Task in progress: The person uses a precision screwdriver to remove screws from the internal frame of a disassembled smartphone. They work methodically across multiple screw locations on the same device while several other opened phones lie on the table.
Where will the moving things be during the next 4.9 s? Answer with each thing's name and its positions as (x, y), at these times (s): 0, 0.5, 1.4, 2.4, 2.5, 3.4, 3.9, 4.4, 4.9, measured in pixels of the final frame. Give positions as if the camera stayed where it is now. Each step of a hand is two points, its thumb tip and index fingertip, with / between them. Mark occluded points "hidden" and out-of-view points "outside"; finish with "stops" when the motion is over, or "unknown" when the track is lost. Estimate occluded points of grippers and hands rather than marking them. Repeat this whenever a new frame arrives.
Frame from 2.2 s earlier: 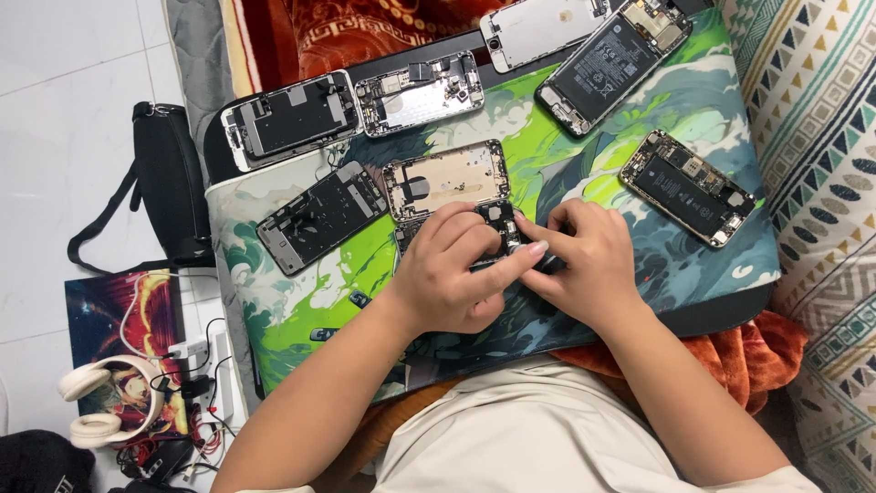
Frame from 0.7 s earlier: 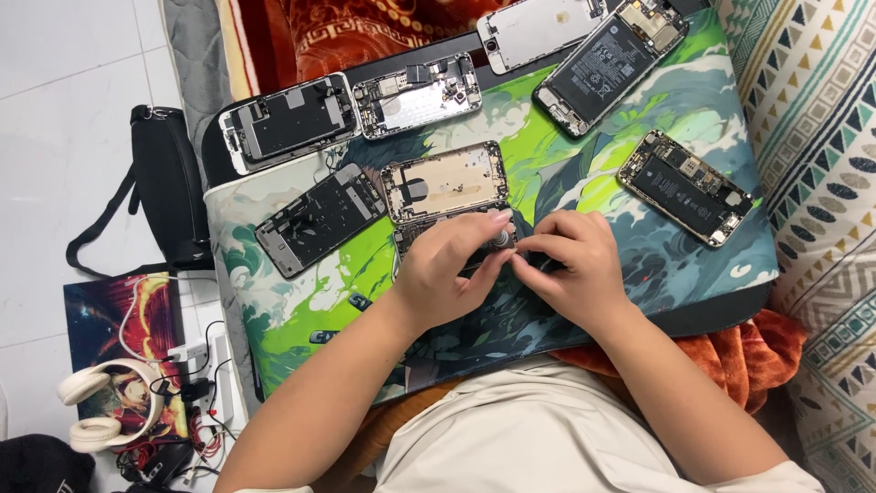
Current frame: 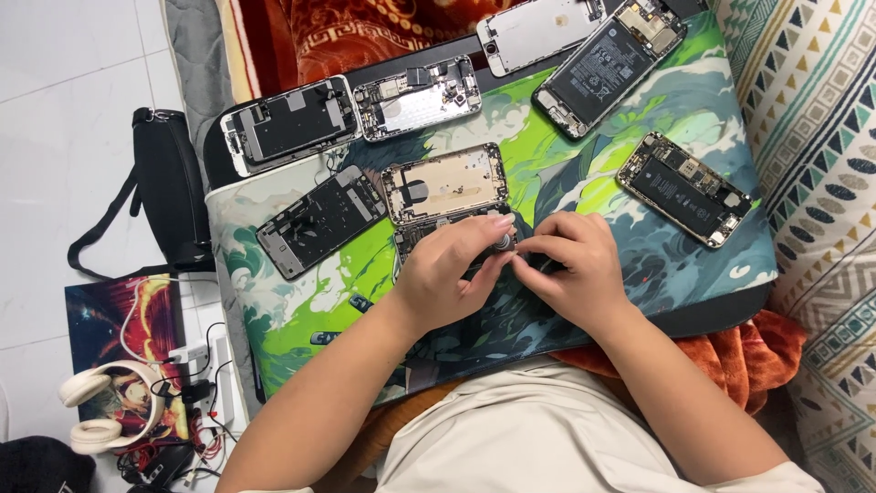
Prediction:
gray precision screwdriver: (504, 240) (498, 234) (510, 235) (513, 244) (518, 243) (510, 247) (498, 229) (409, 166) (433, 168)
left hand: (507, 250)/(513, 219) (502, 243)/(506, 209) (505, 239)/(522, 209) (529, 239)/(527, 212) (523, 241)/(531, 217) (535, 254)/(537, 223) (522, 228)/(505, 198) (426, 178)/(390, 138) (445, 179)/(423, 139)

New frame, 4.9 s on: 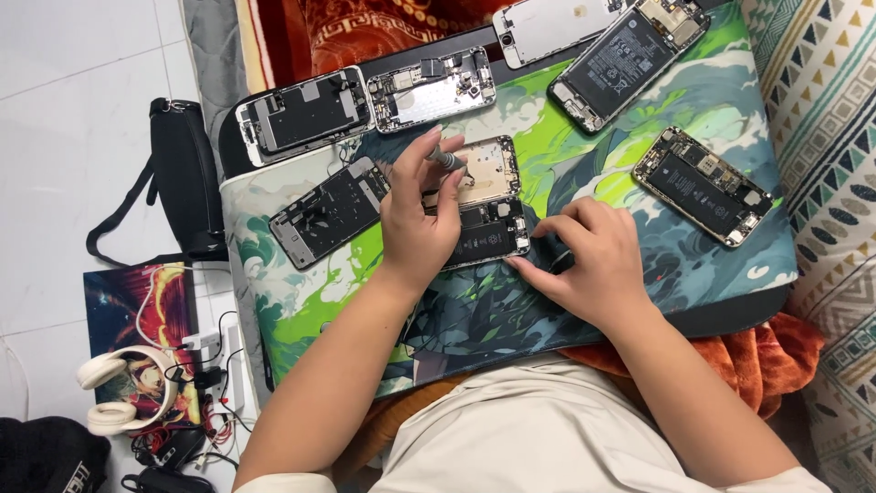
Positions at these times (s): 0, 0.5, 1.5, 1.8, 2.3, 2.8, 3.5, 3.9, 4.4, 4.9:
gray precision screwdriver: (446, 160) (433, 162) (410, 158) (414, 160) (417, 162) (426, 167) (507, 232) (513, 237) (534, 245) (532, 246)
left hand: (458, 171)/(437, 130) (450, 170)/(402, 132) (428, 161)/(369, 127) (432, 163)/(375, 128) (435, 166)/(376, 131) (445, 173)/(389, 136) (519, 239)/(517, 204) (523, 244)/(527, 212) (540, 244)/(566, 240) (537, 248)/(562, 242)
right hand: (513, 258)/(537, 235) (523, 239)/(535, 229) (476, 179)/(470, 179) (474, 182)/(470, 181) (477, 183)/(473, 182) (518, 205)/(520, 188) (520, 261)/(538, 219) (519, 259)/(537, 219) (529, 252)/(537, 218) (530, 249)/(537, 217)

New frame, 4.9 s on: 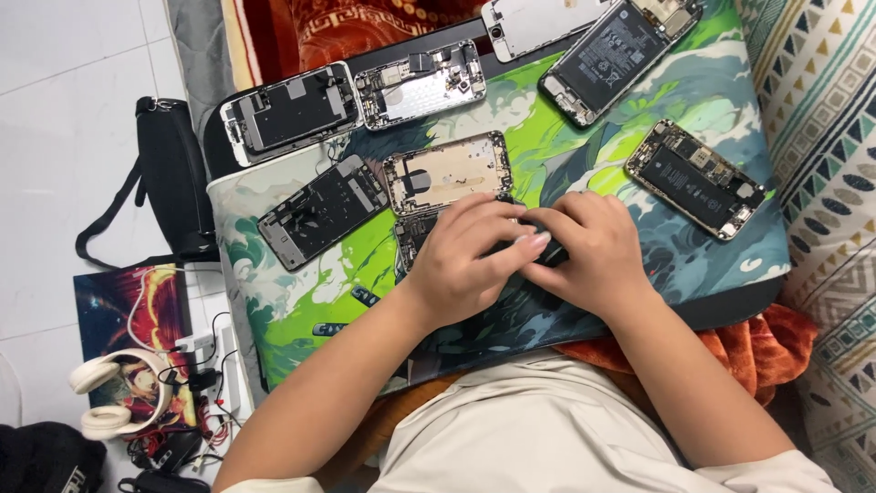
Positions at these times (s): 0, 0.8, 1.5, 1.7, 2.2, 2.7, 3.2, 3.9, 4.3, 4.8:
gray precision screwdriver: (520, 244) hidden hidden (514, 241) (511, 250) (510, 242) (512, 241) (452, 180) (455, 180) (469, 198)
left hand: (525, 245)/(550, 239) (521, 253)/(542, 241) (528, 257)/(550, 240) (526, 245)/(543, 231) (524, 257)/(543, 249) (533, 255)/(543, 239) (516, 245)/(538, 237) (459, 189)/(442, 157) (462, 188)/(454, 151) (483, 215)/(441, 161)
right hand: (520, 246)/(526, 213) (513, 248)/(523, 213) (516, 244)/(529, 219) (516, 248)/(523, 213) (522, 245)/(524, 212) (506, 254)/(525, 213) (513, 247)/(522, 211) (506, 247)/(521, 211) (505, 249)/(518, 214) (513, 229)/(513, 220)

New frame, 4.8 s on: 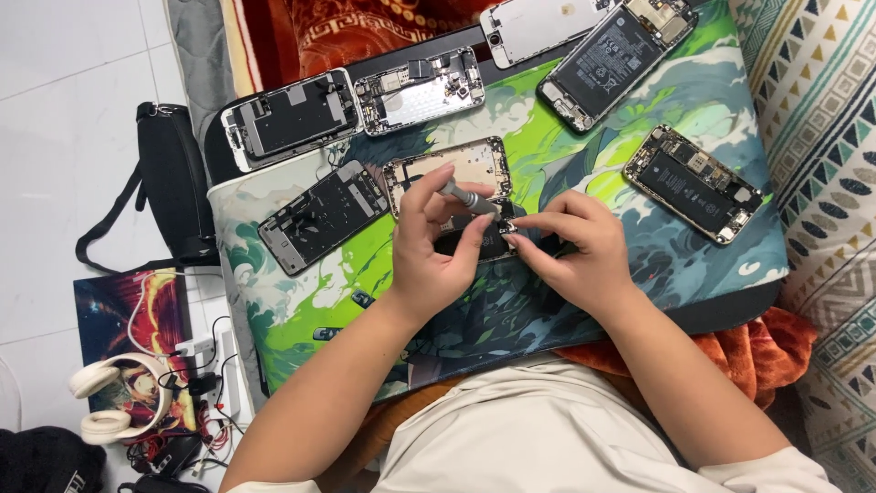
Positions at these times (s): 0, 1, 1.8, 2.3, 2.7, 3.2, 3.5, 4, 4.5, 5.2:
gray precision screwdriver: (472, 201) (513, 226) (494, 198) (494, 194) (495, 205) (503, 206) (494, 199) (495, 196) (508, 213) hidden
left hand: (486, 218)/(446, 164) (509, 228)/(521, 200) (500, 211)/(492, 164) (500, 209)/(491, 161) (503, 221)/(489, 173) (512, 219)/(508, 171) (499, 211)/(492, 165) (501, 208)/(496, 161) (529, 218)/(525, 176) (520, 214)/(542, 189)
right hand: (515, 232)/(515, 223) (516, 231)/(520, 230) (511, 254)/(529, 220) (510, 254)/(528, 221) (521, 228)/(524, 225) (522, 224)/(524, 223) (512, 242)/(527, 216) (511, 255)/(527, 221) stops

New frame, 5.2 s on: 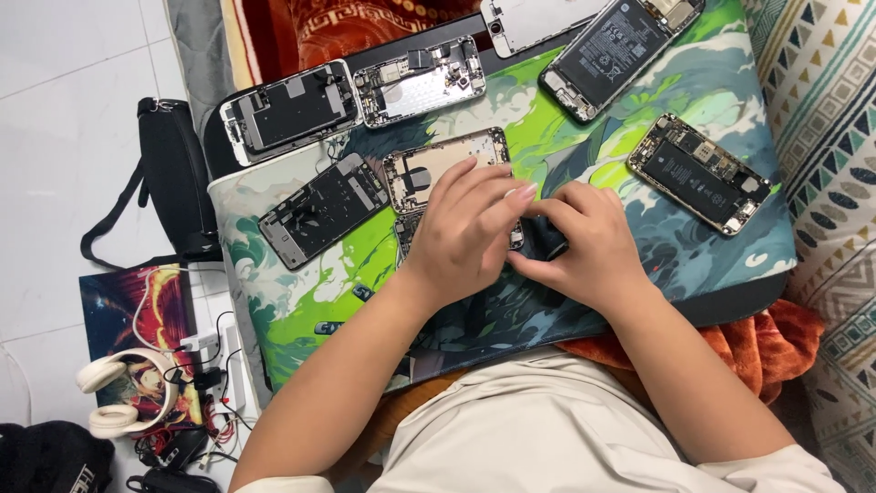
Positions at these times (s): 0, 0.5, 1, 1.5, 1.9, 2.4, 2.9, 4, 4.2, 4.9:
left hand: (518, 208)/(539, 182) (539, 222)/(548, 189) (526, 206)/(539, 177) (523, 226)/(550, 210) (529, 217)/(547, 198) (525, 199)/(524, 167) (512, 208)/(544, 187) (516, 210)/(531, 187) (525, 204)/(523, 170) (521, 201)/(516, 168)

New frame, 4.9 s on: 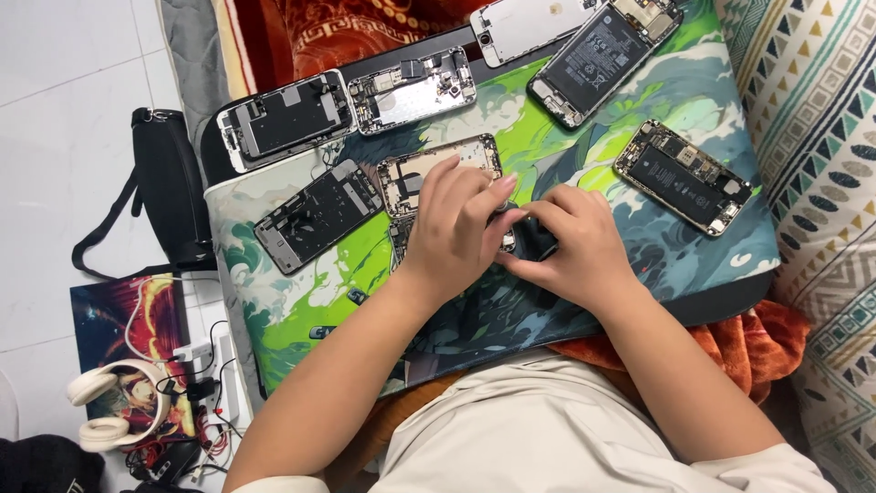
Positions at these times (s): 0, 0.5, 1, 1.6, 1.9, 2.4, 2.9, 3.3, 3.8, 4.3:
gray precision screwdriver: hidden (426, 158) (428, 165) (456, 182) (462, 185) (468, 189) (466, 190) (488, 202) (493, 203) (497, 206)
left hand: (517, 205)/(514, 172) (437, 169)/(411, 126) (440, 175)/(401, 130) (472, 195)/(426, 143) (478, 199)/(444, 150) (480, 203)/(454, 156) (480, 202)/(457, 157) (494, 216)/(490, 170) (498, 213)/(500, 170) (503, 216)/(507, 172)
right hand: (499, 251)/(519, 216) (497, 253)/(514, 220) (499, 247)/(516, 217) (499, 214)/(499, 207) (499, 214)/(499, 209) (500, 215)/(499, 209) (493, 236)/(503, 202) (502, 258)/(519, 215) stops

